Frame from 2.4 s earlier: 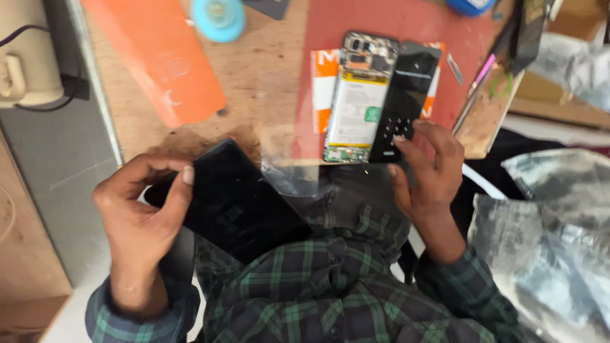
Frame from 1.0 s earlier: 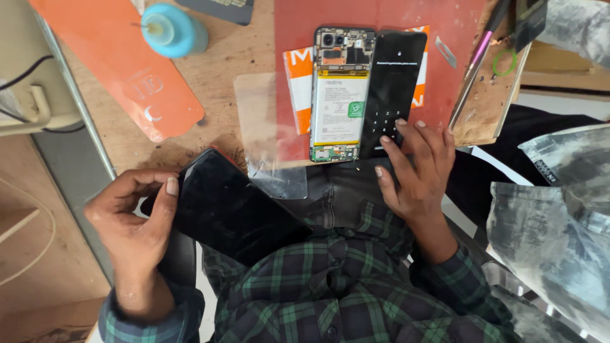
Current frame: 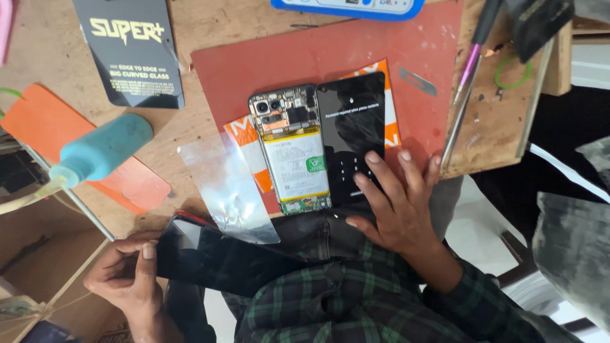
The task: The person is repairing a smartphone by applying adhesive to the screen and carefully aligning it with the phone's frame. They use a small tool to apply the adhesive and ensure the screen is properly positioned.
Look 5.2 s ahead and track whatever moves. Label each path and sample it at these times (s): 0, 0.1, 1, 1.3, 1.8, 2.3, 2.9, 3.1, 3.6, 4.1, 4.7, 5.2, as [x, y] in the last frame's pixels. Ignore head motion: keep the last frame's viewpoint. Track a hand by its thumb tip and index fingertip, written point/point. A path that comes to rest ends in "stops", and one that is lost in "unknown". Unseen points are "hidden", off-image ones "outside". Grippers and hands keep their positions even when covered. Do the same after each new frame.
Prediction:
large black phone with red edge: [224, 257] [225, 257] [218, 261] [219, 260] [215, 261] [215, 261] [218, 257] [220, 254] [227, 257] [218, 261] stops
left hand: [147, 244]/[151, 246] [148, 245]/[151, 247] [146, 245]/[148, 251] [146, 243]/[148, 251] [145, 243]/[148, 251] [143, 244]/[144, 253] [146, 242]/[147, 249] [146, 242]/[150, 243] [155, 242]/[155, 241] [158, 241]/[156, 235] [160, 247]/[155, 239] [160, 247]/[154, 239]
right hand: [347, 218]/[357, 175] [350, 218]/[360, 174] [352, 218]/[356, 182] [352, 221]/[354, 188] [359, 216]/[363, 189] [362, 211]/[370, 183] [357, 212]/[366, 177] [353, 209]/[366, 172] [341, 220]/[356, 176] [336, 150]/[326, 144] [318, 131]/[317, 128] [319, 134]/[320, 131]

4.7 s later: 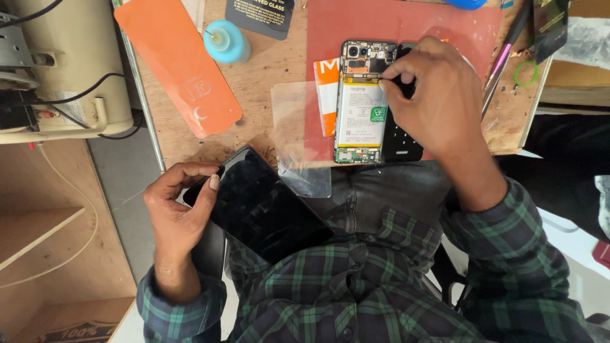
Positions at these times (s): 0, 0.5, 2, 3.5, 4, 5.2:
phone display panel with grey back and orange connector: [404, 105] [404, 105] [415, 96] [461, 87] [485, 97] [515, 121]
left hand: [214, 177]/[211, 168] [214, 178]/[211, 168] [214, 181]/[209, 169] [198, 182]/[197, 174] stops
right hand: [389, 83]/[391, 79] [393, 82]/[399, 76] [373, 156]/[384, 147] [437, 153]/[472, 119] [451, 173]/[493, 135] [465, 205]/[503, 178]

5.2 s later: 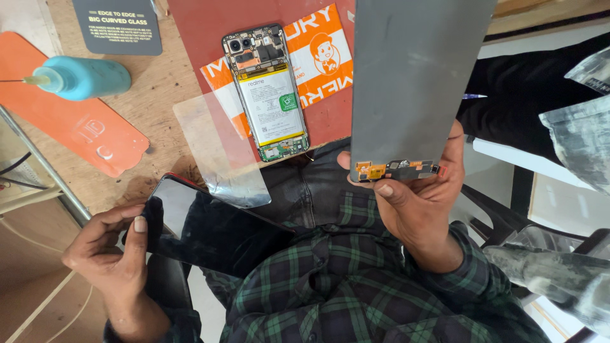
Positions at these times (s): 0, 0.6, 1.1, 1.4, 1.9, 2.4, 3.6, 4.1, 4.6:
phone display panel with grey back and orange connector: [415, 71] [414, 76] [411, 82] [418, 81] [451, 72] [454, 77] [330, 79] stops
large black phone with red edge: [213, 229] [212, 227] [213, 227] [213, 227] [214, 230] [214, 230] [197, 238] [188, 251] [168, 257]
left hand: [137, 215]/[136, 210] [138, 217]/[136, 210] [139, 215]/[136, 210] [139, 216]/[136, 210] [138, 217]/[137, 212] [139, 217]/[137, 212] [142, 220]/[141, 213] [139, 229]/[137, 226] [131, 238]/[124, 234]
right hand: [381, 176]/[416, 137] [380, 183]/[421, 129] [386, 189]/[421, 130] [390, 192]/[431, 129] [392, 196]/[455, 124] [393, 195]/[455, 131] [360, 132]/[384, 80] outside outside

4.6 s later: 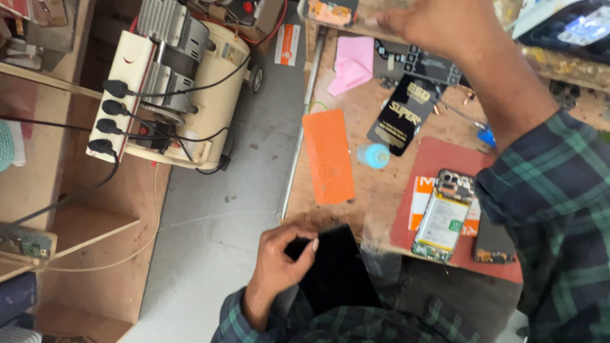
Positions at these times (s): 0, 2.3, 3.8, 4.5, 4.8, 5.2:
phone display panel with dark back and copper strip: [332, 6] [376, 3] [538, 236] [524, 235] stops
large black phone with red edge: [335, 272] [331, 276] [347, 272] [340, 272] [336, 272] [331, 271]
left hand: [314, 240]/[311, 234] [314, 252]/[309, 244] [325, 245]/[318, 247] [318, 250]/[311, 252] [313, 251]/[305, 250] [307, 251]/[299, 249]
right hand: [377, 19]/[401, 4] outside [544, 236]/[568, 231] [540, 234]/[573, 243] [542, 237]/[575, 238] [542, 234]/[570, 232]

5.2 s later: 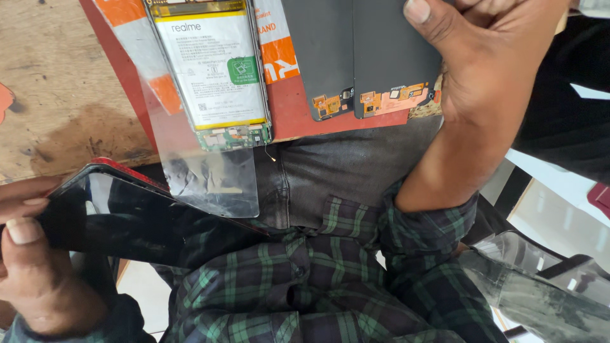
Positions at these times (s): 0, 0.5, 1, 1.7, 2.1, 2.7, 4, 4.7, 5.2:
phone display panel with grey back and orange connector: [321, 36] [321, 36] [321, 36] [321, 36] [321, 36] [321, 36] [321, 36] [321, 36] [347, 42]
large black phone with red edge: [141, 217] [144, 215] [146, 215] [143, 217] [145, 242] [79, 328] [30, 339] [47, 337] [109, 332]
left hand: [29, 227]/[49, 220] [31, 227]/[54, 217] [36, 223]/[55, 217] [34, 218]/[49, 215] [40, 221]/[43, 220] [33, 299]/[18, 296] [4, 308]/outside [16, 302]/outside [33, 311]/[16, 307]
right hand: [421, 9]/outside [442, 15]/outside [433, 20]/outside [426, 13]/outside [404, 57]/outside unknown

